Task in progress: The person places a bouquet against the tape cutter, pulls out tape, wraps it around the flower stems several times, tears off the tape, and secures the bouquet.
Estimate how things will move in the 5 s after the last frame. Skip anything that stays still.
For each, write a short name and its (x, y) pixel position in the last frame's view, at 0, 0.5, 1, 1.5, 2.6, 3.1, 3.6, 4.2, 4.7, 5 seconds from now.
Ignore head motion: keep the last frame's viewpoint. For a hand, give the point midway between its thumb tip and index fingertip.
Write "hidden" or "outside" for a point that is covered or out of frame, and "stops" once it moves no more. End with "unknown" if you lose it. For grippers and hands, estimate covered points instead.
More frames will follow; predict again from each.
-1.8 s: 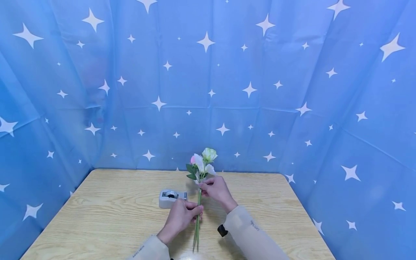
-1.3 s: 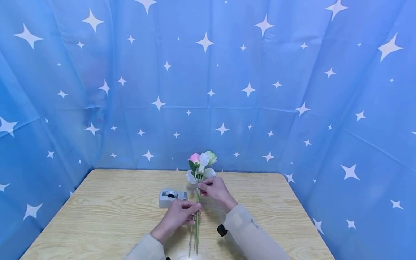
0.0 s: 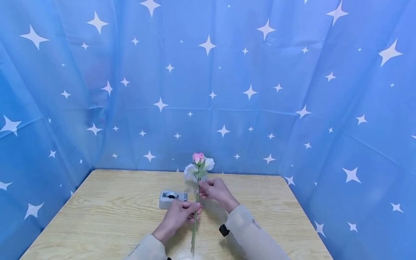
right hand: (204, 185) (201, 188) (200, 189) (200, 188) (198, 188) (198, 190) (197, 189) (197, 189) (197, 192) (196, 194)

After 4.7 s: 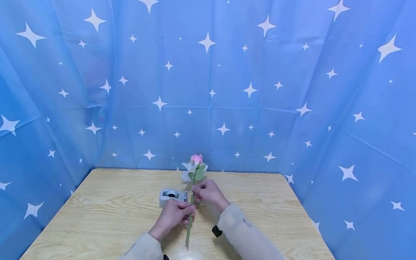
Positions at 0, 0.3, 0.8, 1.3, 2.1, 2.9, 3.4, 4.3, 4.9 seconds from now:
bouquet of pink, white and green flowers: (194, 182) (194, 183) (194, 183) (194, 183) (192, 183) (192, 183) (193, 184) (203, 180) (207, 175)
left hand: (200, 209) (199, 210) (198, 210) (198, 213) (199, 214) (199, 215) (199, 215) (206, 212) (209, 212)
right hand: (197, 191) (196, 193) (195, 195) (194, 196) (194, 197) (194, 197) (194, 197) (203, 194) (207, 191)

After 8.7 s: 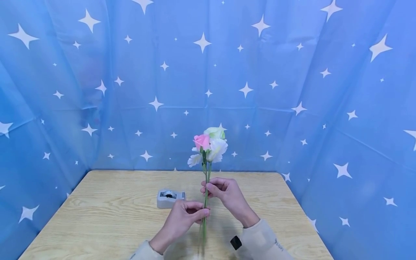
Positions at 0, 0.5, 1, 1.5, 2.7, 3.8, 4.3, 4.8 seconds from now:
bouquet of pink, white and green flowers: (207, 170) (208, 170) (210, 170) (208, 170) (209, 172) (209, 172) (212, 173) (213, 178)
right hand: (209, 186) (208, 187) (210, 186) (208, 185) (208, 187) (209, 192) (213, 191) (216, 196)

